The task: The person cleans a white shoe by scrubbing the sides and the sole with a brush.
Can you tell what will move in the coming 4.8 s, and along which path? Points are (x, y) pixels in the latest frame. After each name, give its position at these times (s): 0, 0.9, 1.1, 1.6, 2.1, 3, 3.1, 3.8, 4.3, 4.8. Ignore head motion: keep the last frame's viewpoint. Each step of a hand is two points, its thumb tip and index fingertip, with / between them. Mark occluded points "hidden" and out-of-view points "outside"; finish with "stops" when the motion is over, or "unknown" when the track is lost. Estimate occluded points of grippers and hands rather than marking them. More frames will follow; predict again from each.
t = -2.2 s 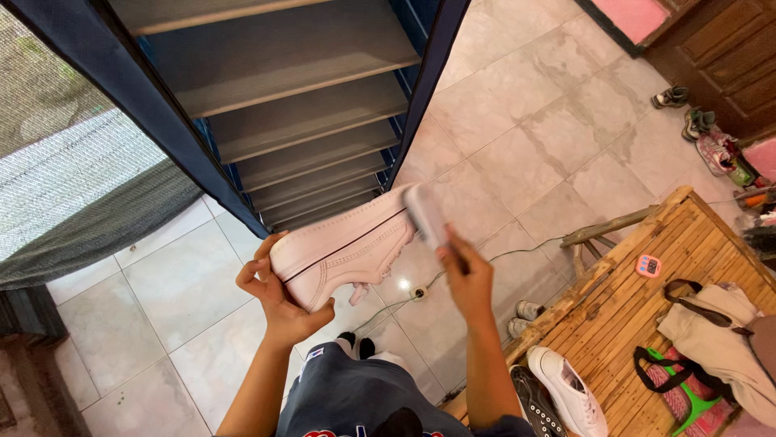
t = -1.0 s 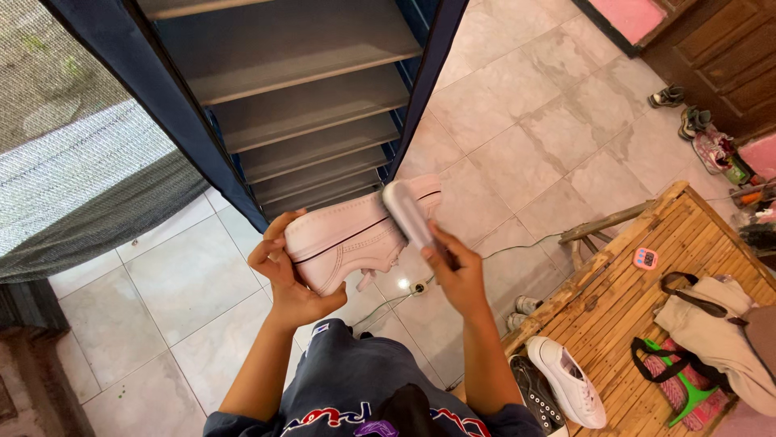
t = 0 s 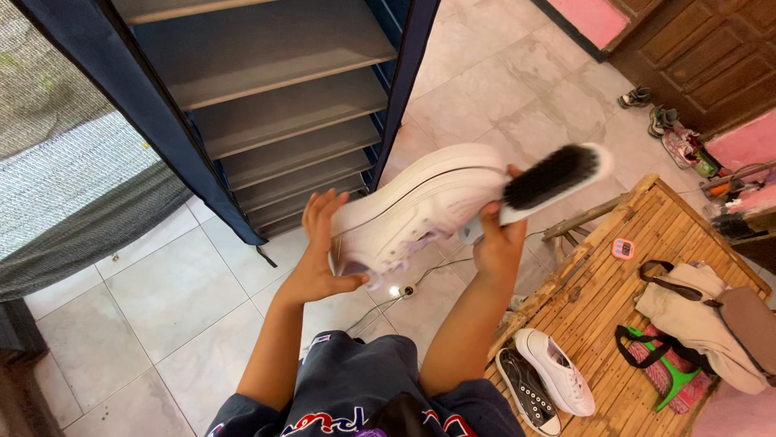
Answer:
white sneaker with black stripe: (415, 214) (395, 217) (392, 219) (379, 207) (366, 228) (376, 225) (377, 226) (358, 227) stops
white scrub brush with dark bristles: (546, 186) (489, 195) (458, 234) (445, 207) (442, 208) (449, 207) (443, 207) (430, 201) (419, 211) (420, 223)
left hand: (362, 279)/(342, 200) (399, 247)/(381, 175) (397, 251)/(379, 176) (389, 236)/(356, 172) (371, 258)/(354, 207) (377, 255)/(359, 201) (376, 261)/(359, 202) (371, 243)/(340, 201) (365, 248)/(336, 201) (359, 251)/(338, 200)
right hand: (491, 201)/(509, 168) (476, 219)/(470, 205) (452, 252)/(441, 239) (460, 243)/(466, 207) (458, 244)/(458, 215) (471, 238)/(466, 210) (471, 237)/(465, 208) (439, 235)/(443, 208) (434, 242)/(437, 216) (441, 253)/(444, 224)

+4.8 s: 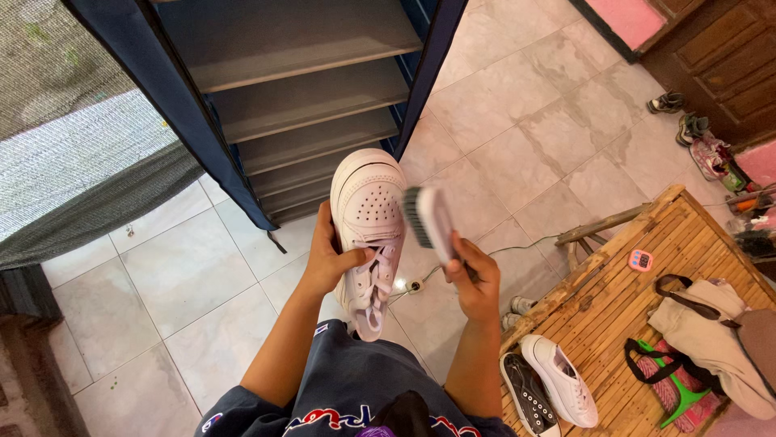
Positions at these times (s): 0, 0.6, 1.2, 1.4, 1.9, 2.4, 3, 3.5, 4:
white sneaker with black stripe: (369, 233) (366, 234) (367, 240) (339, 208) (337, 202) (370, 216) (370, 220) (383, 228) (397, 231)
white scrub brush with dark bristles: (433, 227) (459, 217) (435, 218) (435, 220) (452, 230) (497, 232) (499, 238) (514, 227) (535, 217)
left hand: (368, 251)/(350, 198) (359, 260)/(348, 202) (363, 269)/(350, 203) (341, 238)/(311, 189) (352, 235)/(299, 192) (343, 243)/(308, 188) (338, 228)/(305, 199) (324, 255)/(319, 213) (346, 249)/(339, 218)
right hand: (452, 260)/(457, 230) (471, 253)/(476, 223) (458, 246)/(454, 220) (436, 254)/(444, 228) (422, 254)/(428, 241) (452, 255)/(465, 235) (455, 257)/(471, 235) (477, 254)/(499, 227) (494, 242)/(516, 229)

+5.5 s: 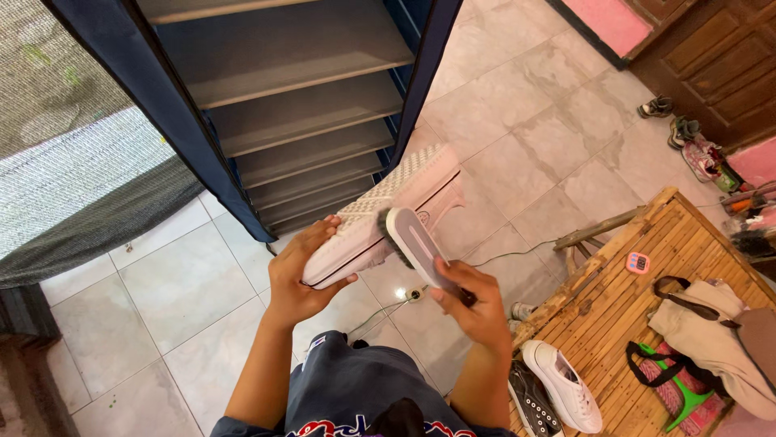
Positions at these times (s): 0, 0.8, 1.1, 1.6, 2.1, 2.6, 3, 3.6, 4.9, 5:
white sneaker with black stripe: (378, 218) (392, 217) (388, 216) (389, 222) (400, 218) (392, 229) (392, 242) (391, 219) (379, 216) (378, 216)
white scrub brush with dark bristles: (418, 251) (415, 256) (472, 222) (473, 229) (416, 255) (421, 252) (449, 224) (402, 249) (485, 214) (479, 220)
left hand: (359, 275)/(333, 229) (364, 271)/(337, 220) (352, 264)/(327, 218) (356, 273)/(331, 222) (376, 272)/(351, 219) (375, 284)/(356, 236) (378, 283)/(357, 230) (366, 261)/(337, 216) (339, 267)/(312, 222) (337, 263)/(310, 220)
right hand: (443, 285)/(445, 254) (438, 290)/(443, 260) (466, 266)/(476, 241) (476, 267)/(488, 240) (435, 292)/(442, 262) (439, 288)/(445, 258) (456, 258)/(468, 230) (419, 285)/(421, 252) (474, 254)/(486, 228) (478, 256)/(494, 230)

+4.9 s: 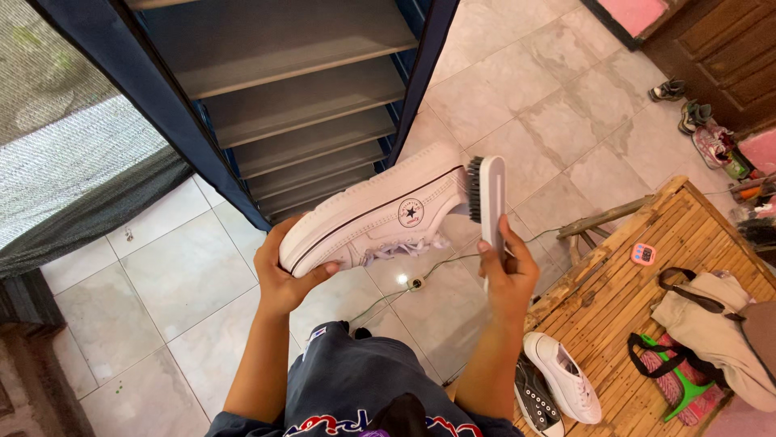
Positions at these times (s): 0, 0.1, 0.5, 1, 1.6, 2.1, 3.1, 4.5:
white sneaker with black stripe: (378, 212) (378, 212) (372, 198) (389, 210) (413, 228) (395, 247) (336, 211) (356, 215)
white scrub brush with dark bristles: (489, 210) (482, 216) (501, 218) (543, 208) (538, 216) (492, 227) (425, 235) (417, 210)
left hand: (337, 264)/(309, 218) (335, 261)/(308, 216) (312, 255)/(283, 210) (322, 274)/(300, 222) (364, 281)/(354, 225) (375, 294)/(368, 211) (343, 254)/(349, 226) (368, 254)/(350, 199)
right hand: (476, 251)/(490, 224) (480, 253)/(497, 227) (500, 254)/(517, 228) (519, 231)/(515, 207) (487, 235)/(487, 217) (454, 250)/(446, 224) (444, 266)/(445, 236) (431, 246)/(435, 216)

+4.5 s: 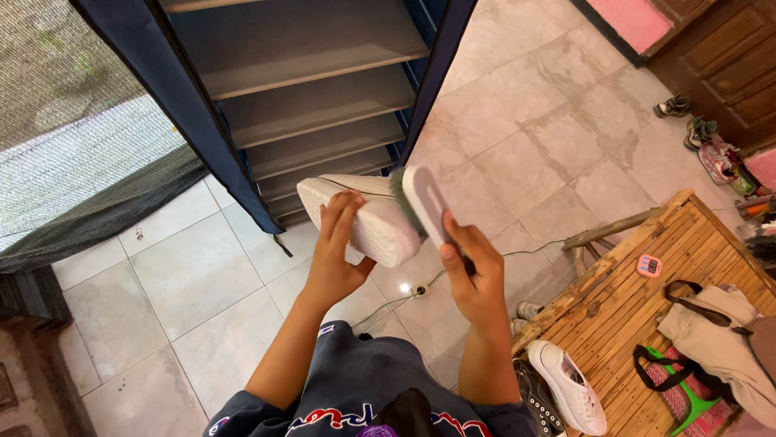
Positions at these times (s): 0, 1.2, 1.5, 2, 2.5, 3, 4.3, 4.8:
white sneaker with black stripe: (367, 216) (375, 206) (367, 197) (300, 177) (355, 221) (401, 246) (375, 217) (379, 227)
white scrub brush with dark bristles: (428, 212) (412, 224) (395, 239) (446, 235) (472, 223) (544, 241) (407, 233) (450, 202)
left hand: (377, 255)/(363, 200) (391, 251)/(340, 185) (377, 248)/(332, 188) (294, 218)/(268, 181) (347, 268)/(342, 218) (327, 268)/(329, 212) (347, 272)/(313, 218) (352, 274)/(324, 227)
right hand: (441, 248)/(446, 218) (423, 255)/(427, 226) (413, 270)/(414, 242) (449, 263)/(458, 236) (458, 234)/(449, 215) (495, 249)/(508, 224) (430, 260)/(422, 243) (447, 236)/(452, 210)

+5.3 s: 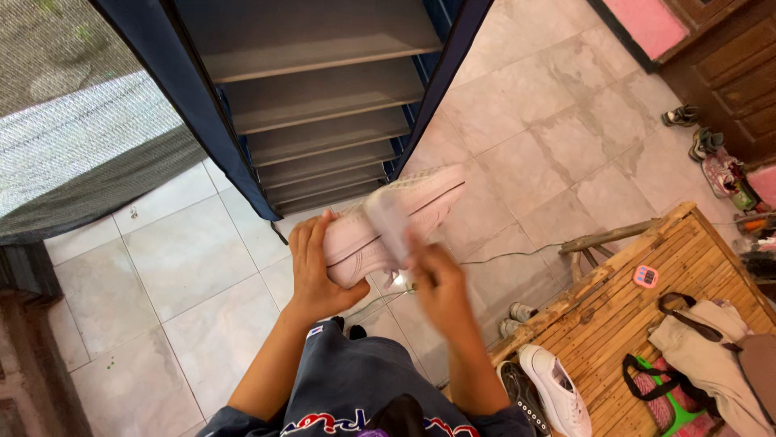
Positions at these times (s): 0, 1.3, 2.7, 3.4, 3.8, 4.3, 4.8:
white sneaker with black stripe: (388, 223) (387, 220) (371, 226) (386, 229) (379, 215) (382, 206) (378, 203)
white scrub brush with dark bristles: (394, 228) (379, 260) (422, 230) (483, 226) (472, 224) (477, 213) (464, 218)
left hand: (358, 271)/(327, 213) (352, 272)/(313, 223) (341, 270)/(272, 228) (344, 280)/(287, 223) (330, 277)/(279, 213) (326, 269)/(275, 218) (325, 266)/(270, 217)
right hand: (412, 260)/(413, 248) (412, 277)/(410, 262) (441, 258)/(440, 234) (483, 260)/(494, 234) (474, 260)/(482, 235) (481, 248)/(490, 225) (465, 254)/(471, 230)

